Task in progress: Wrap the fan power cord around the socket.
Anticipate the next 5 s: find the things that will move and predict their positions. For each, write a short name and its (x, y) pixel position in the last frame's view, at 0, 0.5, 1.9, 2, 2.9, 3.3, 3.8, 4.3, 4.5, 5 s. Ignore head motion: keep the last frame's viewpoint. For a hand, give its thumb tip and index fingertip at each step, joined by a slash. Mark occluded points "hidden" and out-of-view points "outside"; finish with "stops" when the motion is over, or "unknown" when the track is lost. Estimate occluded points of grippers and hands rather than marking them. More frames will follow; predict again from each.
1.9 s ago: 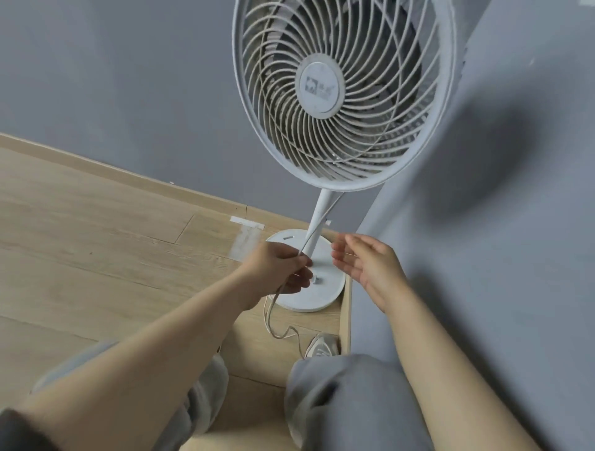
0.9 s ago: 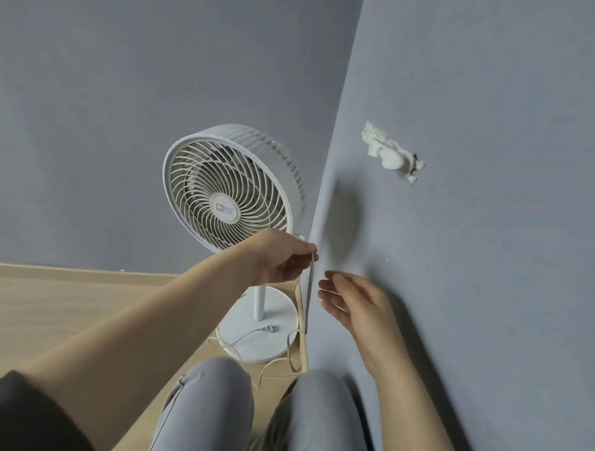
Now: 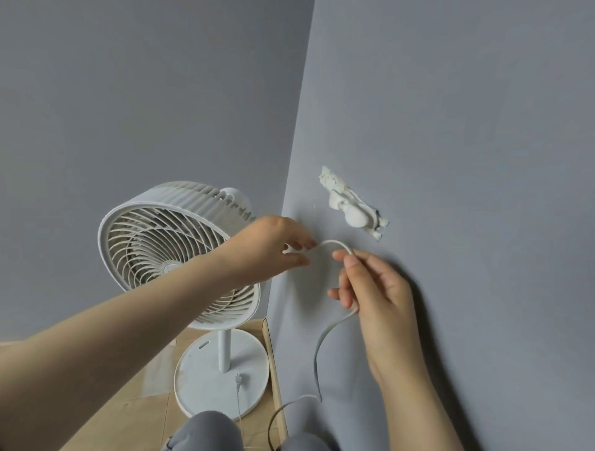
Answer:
white fan power cord: (340, 321) (342, 288) (357, 290) (355, 291) (349, 308) (345, 303) (321, 309) (294, 298) (289, 298) (280, 300)
left hand: (312, 257)/(316, 242) (315, 195)/(311, 198) (350, 215)/(352, 198) (351, 215)/(353, 198) (343, 212)/(336, 196) (320, 293)/(322, 273) (316, 336)/(323, 337) (282, 325)/(290, 329) (274, 328)/(282, 332) (262, 333)/(270, 338)
right hand: (348, 258)/(332, 257) (363, 227)/(344, 216) (365, 246)/(367, 209) (362, 247)/(367, 209) (374, 274)/(362, 229) (362, 291)/(357, 242) (345, 285)/(343, 240) (327, 284)/(317, 260) (300, 285)/(296, 268) (298, 280)/(296, 280)

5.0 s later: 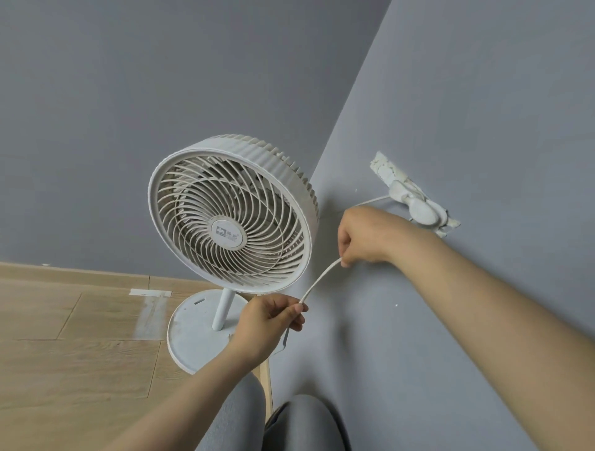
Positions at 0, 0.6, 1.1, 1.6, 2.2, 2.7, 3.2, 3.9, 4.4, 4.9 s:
white fan power cord: (322, 277) (326, 247) (344, 233) (364, 227) (361, 234) (370, 242) (363, 267) (337, 281) (328, 274) (314, 272)
left hand: (297, 305)/(306, 310) (309, 300)/(318, 309) (312, 300)/(323, 306) (321, 296)/(332, 300) (311, 302)/(323, 305) (304, 297)/(316, 302) (298, 300)/(309, 304) (285, 314)/(293, 322) (291, 311)/(307, 330) (286, 325)/(285, 325)
right hand: (344, 261)/(343, 261) (365, 189)/(357, 195) (392, 157)/(387, 161) (423, 143)/(417, 145) (463, 168)/(448, 167) (455, 209)/(456, 208) (437, 257)/(431, 261) (392, 267)/(399, 277) (359, 258)/(353, 255) (340, 254)/(327, 246)

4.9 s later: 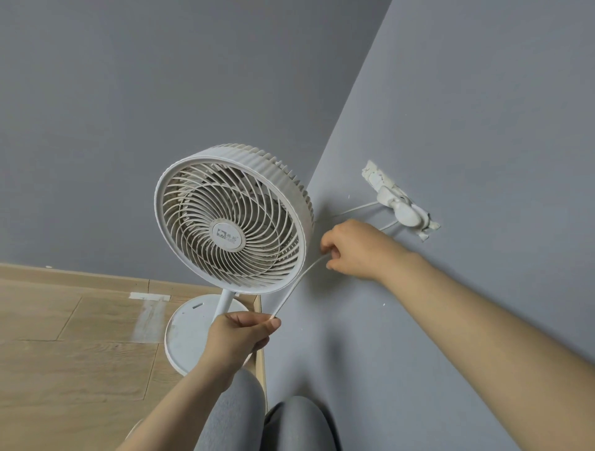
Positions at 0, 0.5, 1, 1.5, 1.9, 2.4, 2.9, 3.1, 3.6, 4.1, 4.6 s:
white fan power cord: (306, 272) (300, 274) (308, 253) (323, 236) (335, 221) (355, 215) (361, 231) (362, 237) (362, 271) (351, 287) (341, 279)
left hand: (279, 322)/(278, 321) (269, 316)/(270, 322) (272, 311)/(274, 315) (287, 302)/(289, 311) (294, 293)/(299, 296) (300, 290)/(304, 292) (291, 299)/(299, 303) (291, 304)/(299, 307) (291, 309)/(300, 310) (288, 306)/(293, 310) (299, 316)/(308, 329)
right hand: (330, 254)/(319, 247) (330, 248)/(326, 252) (337, 216)/(322, 221) (354, 189)/(344, 195) (373, 167)/(363, 176) (407, 165)/(406, 160) (447, 189)/(426, 190) (441, 213)/(428, 214) (426, 264)/(423, 250) (394, 281)/(395, 262) (357, 268)/(367, 250)

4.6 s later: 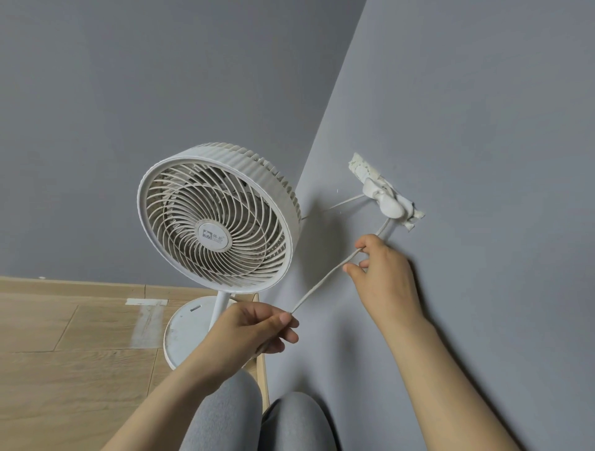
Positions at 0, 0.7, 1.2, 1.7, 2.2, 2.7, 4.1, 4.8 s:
white fan power cord: (329, 273) (304, 270) (298, 254) (313, 230) (318, 210) (324, 198) (344, 253) (331, 281)
left hand: (288, 313)/(297, 326) (267, 301)/(263, 304) (254, 291)/(262, 301) (265, 293)/(273, 297) (271, 289)/(281, 290) (268, 283)/(281, 283) (260, 297)/(273, 302) (270, 309)/(280, 316)
right hand: (346, 262)/(355, 243) (323, 260)/(318, 248) (324, 230)/(320, 229) (349, 203)/(335, 203) (358, 169)/(349, 173) (386, 148)/(375, 150) (406, 246)/(398, 248) (362, 267)/(359, 262)

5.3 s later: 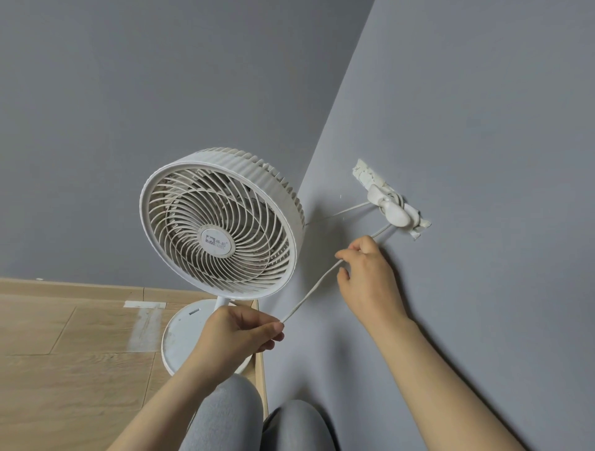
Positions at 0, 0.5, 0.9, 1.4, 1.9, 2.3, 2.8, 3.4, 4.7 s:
white fan power cord: (323, 277) (310, 270) (305, 257) (314, 236) (318, 221) (322, 211) (329, 206) (343, 215) (346, 289)
left hand: (281, 324)/(282, 330) (272, 316)/(273, 313) (275, 306)/(279, 311) (271, 301)/(281, 306) (274, 295)/(286, 301) (284, 289)/(294, 284) (281, 287)/(292, 279) (272, 296)/(282, 290) (276, 330)/(289, 329)
right hand: (348, 267)/(340, 259) (337, 246)/(328, 246) (327, 233)/(323, 234) (348, 210)/(337, 210) (352, 186)/(342, 192) (365, 175)/(355, 182) (382, 158)/(377, 157) (412, 182)/(401, 183) (377, 282)/(376, 252)

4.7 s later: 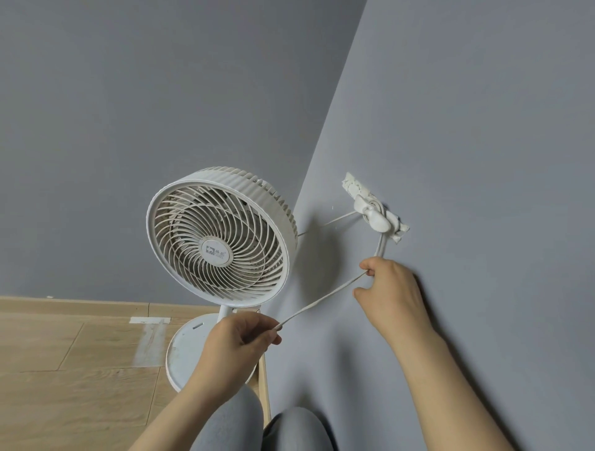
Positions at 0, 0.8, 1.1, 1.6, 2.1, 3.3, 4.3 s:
white fan power cord: (335, 291) (311, 266) (303, 273) (299, 252) (301, 232) (313, 217) (335, 254)
left hand: (271, 331)/(283, 329) (264, 322)/(261, 321) (258, 319)/(252, 316) (263, 308)/(269, 315) (269, 301)/(276, 308) (269, 292)/(281, 285) (274, 305)/(287, 297)
right hand: (364, 284)/(363, 257) (337, 257)/(333, 241) (330, 256)/(321, 258) (318, 235)/(319, 234) (333, 203)/(331, 206) (367, 174)/(357, 176) (383, 230)/(382, 224)

